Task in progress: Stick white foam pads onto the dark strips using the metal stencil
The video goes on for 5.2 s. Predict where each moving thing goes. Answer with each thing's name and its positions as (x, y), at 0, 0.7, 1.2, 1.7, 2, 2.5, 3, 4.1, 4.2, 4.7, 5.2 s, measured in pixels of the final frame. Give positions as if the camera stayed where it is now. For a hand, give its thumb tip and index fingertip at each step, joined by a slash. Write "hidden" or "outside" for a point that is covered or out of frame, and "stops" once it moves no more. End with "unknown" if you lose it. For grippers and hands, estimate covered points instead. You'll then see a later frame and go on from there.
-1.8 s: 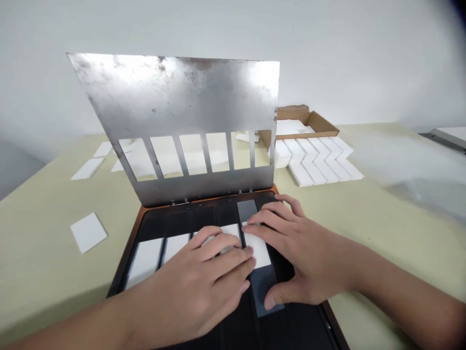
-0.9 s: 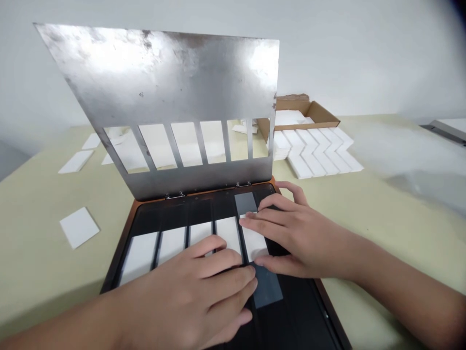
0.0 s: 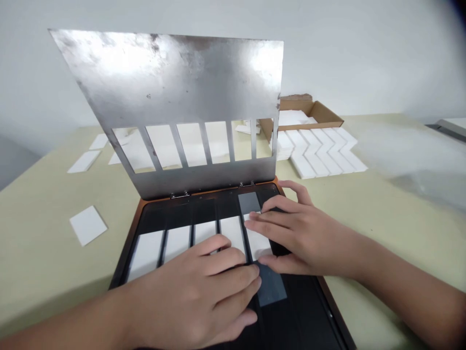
narrow translucent film strip: (259, 243) (259, 243) (259, 243) (260, 244) (260, 244) (254, 224) stops
left hand: (258, 309)/(260, 289) (257, 313)/(259, 288) (258, 310)/(261, 288) (257, 313)/(260, 289) (257, 306)/(259, 288) (264, 333)/(272, 291) (258, 298)/(264, 265) (261, 301)/(269, 257) (260, 297)/(265, 253) (255, 291)/(256, 262) (260, 296)/(262, 253)
right hand: (260, 259)/(248, 226) (259, 255)/(249, 227) (260, 256)/(255, 232) (264, 283)/(253, 233) (263, 292)/(254, 234) (258, 246)/(256, 236) (260, 273)/(246, 219) (264, 229)/(248, 224) (263, 234)/(247, 224) (259, 246)/(245, 226) (261, 227)/(245, 225)

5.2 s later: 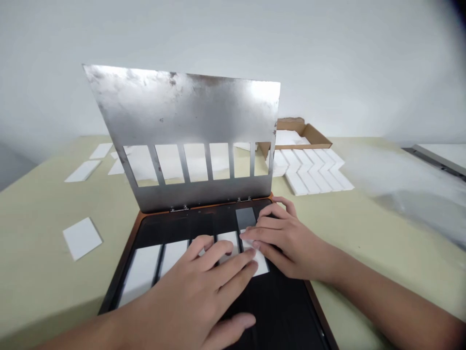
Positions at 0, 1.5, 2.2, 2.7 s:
narrow translucent film strip: (250, 237) (254, 252) stops
left hand: (257, 315)/(259, 270) (249, 302)/(255, 267) (249, 310)/(258, 270) (252, 310)/(261, 272)
right hand: (259, 243)/(243, 241) (254, 247)/(248, 248) (269, 228)/(268, 247) (256, 255)/(272, 265)

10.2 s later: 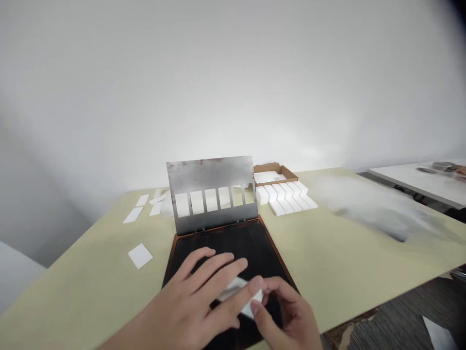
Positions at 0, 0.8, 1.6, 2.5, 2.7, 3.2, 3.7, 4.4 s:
left hand: (237, 307)/(251, 285) (174, 248)/(184, 235) (176, 251)/(186, 237) stops

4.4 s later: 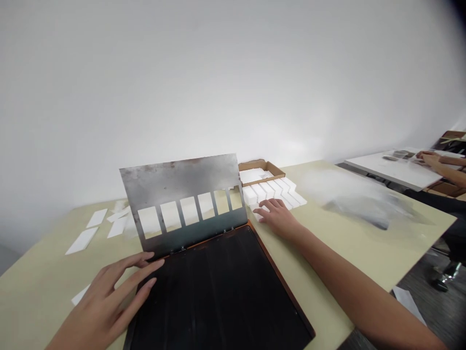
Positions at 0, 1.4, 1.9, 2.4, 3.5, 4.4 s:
large translucent plastic sheet: hidden (179, 216) (132, 203) (25, 173) (114, 340) (99, 224)
left hand: (142, 287)/(157, 264) (163, 222)/(164, 215) unknown
right hand: (259, 219)/(256, 210) (263, 217)/(258, 209) (262, 220)/(260, 210) (263, 212)/(263, 205) (161, 224)/(146, 251) (215, 180)/(221, 178)

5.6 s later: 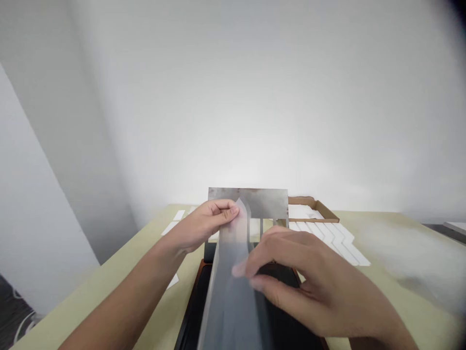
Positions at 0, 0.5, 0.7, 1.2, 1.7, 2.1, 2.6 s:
large translucent plastic sheet: (233, 282) (245, 290) (239, 285) (242, 285) (242, 292) (242, 295) (245, 292)
left hand: (242, 208)/(241, 225) (245, 243)/(245, 254) (242, 243)/(250, 249) (243, 245)/(249, 249) (243, 246)/(249, 252) (245, 246)/(249, 246) (241, 250)/(262, 249)
right hand: (261, 285)/(247, 283) (258, 236)/(259, 250) (261, 240)/(264, 255) (257, 245)/(259, 257) (258, 241)/(261, 256) (255, 241)/(260, 254) (259, 238)/(262, 252)

